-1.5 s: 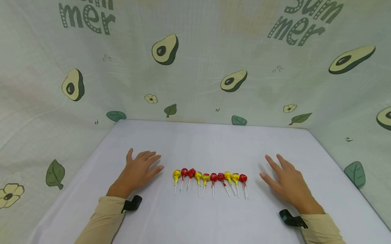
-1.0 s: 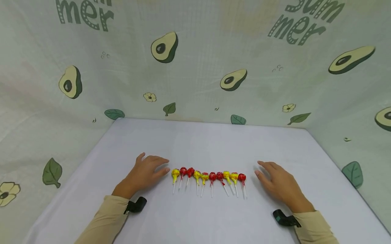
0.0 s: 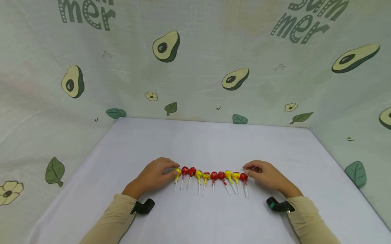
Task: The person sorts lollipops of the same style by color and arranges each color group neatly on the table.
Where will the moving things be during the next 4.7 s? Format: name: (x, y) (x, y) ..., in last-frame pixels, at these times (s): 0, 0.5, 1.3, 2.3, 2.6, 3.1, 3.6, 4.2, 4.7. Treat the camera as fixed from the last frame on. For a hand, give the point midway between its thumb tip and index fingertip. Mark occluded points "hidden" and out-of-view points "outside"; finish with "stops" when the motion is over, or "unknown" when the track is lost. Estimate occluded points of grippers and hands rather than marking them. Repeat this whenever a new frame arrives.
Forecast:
red lollipop: (244, 179) (244, 179) (243, 179) (245, 173) (244, 168) (240, 161) (233, 154) (227, 147) (222, 143)
right hand: (246, 173) (246, 177) (246, 179) (248, 172) (246, 168) (241, 159) (235, 152) (229, 145) (222, 140)

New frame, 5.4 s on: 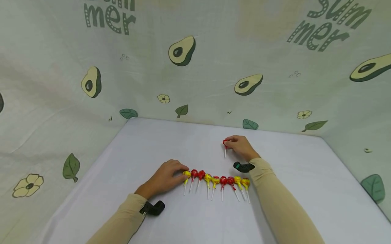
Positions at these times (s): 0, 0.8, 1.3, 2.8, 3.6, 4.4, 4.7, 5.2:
right hand: (227, 143) (227, 141) (226, 141) (240, 150) (249, 170) (248, 175) stops

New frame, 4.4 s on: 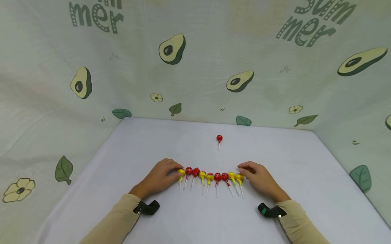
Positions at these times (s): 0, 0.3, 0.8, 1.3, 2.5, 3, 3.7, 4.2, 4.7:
yellow lollipop: (181, 174) (181, 174) (180, 172) (180, 171) (183, 171) (183, 171) (183, 165) (199, 155) (209, 151)
left hand: (183, 174) (182, 174) (180, 171) (180, 171) (183, 170) (183, 171) (183, 164) (200, 153) (210, 150)

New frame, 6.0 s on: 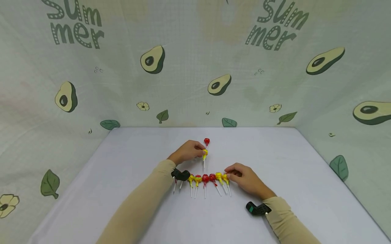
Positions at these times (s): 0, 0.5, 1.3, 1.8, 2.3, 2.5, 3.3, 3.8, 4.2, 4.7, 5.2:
left hand: (206, 153) (207, 154) (208, 155) (208, 156) (209, 155) (209, 155) (206, 154) (201, 150) (191, 159) (184, 165) (178, 167)

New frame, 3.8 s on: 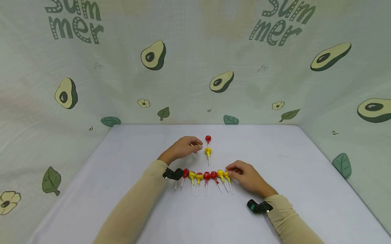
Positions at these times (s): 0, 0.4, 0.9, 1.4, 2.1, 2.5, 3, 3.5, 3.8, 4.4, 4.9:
left hand: (203, 147) (193, 157) (186, 163) (180, 165) (180, 170) (180, 171) stops

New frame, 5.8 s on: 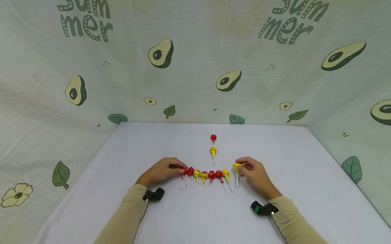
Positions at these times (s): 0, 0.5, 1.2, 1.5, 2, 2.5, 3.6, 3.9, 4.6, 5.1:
yellow lollipop: (236, 168) (236, 167) (233, 157) (228, 159) (227, 157) (224, 154) (220, 154) stops
right hand: (239, 167) (238, 165) (235, 154) (230, 155) (228, 154) (226, 151) stops

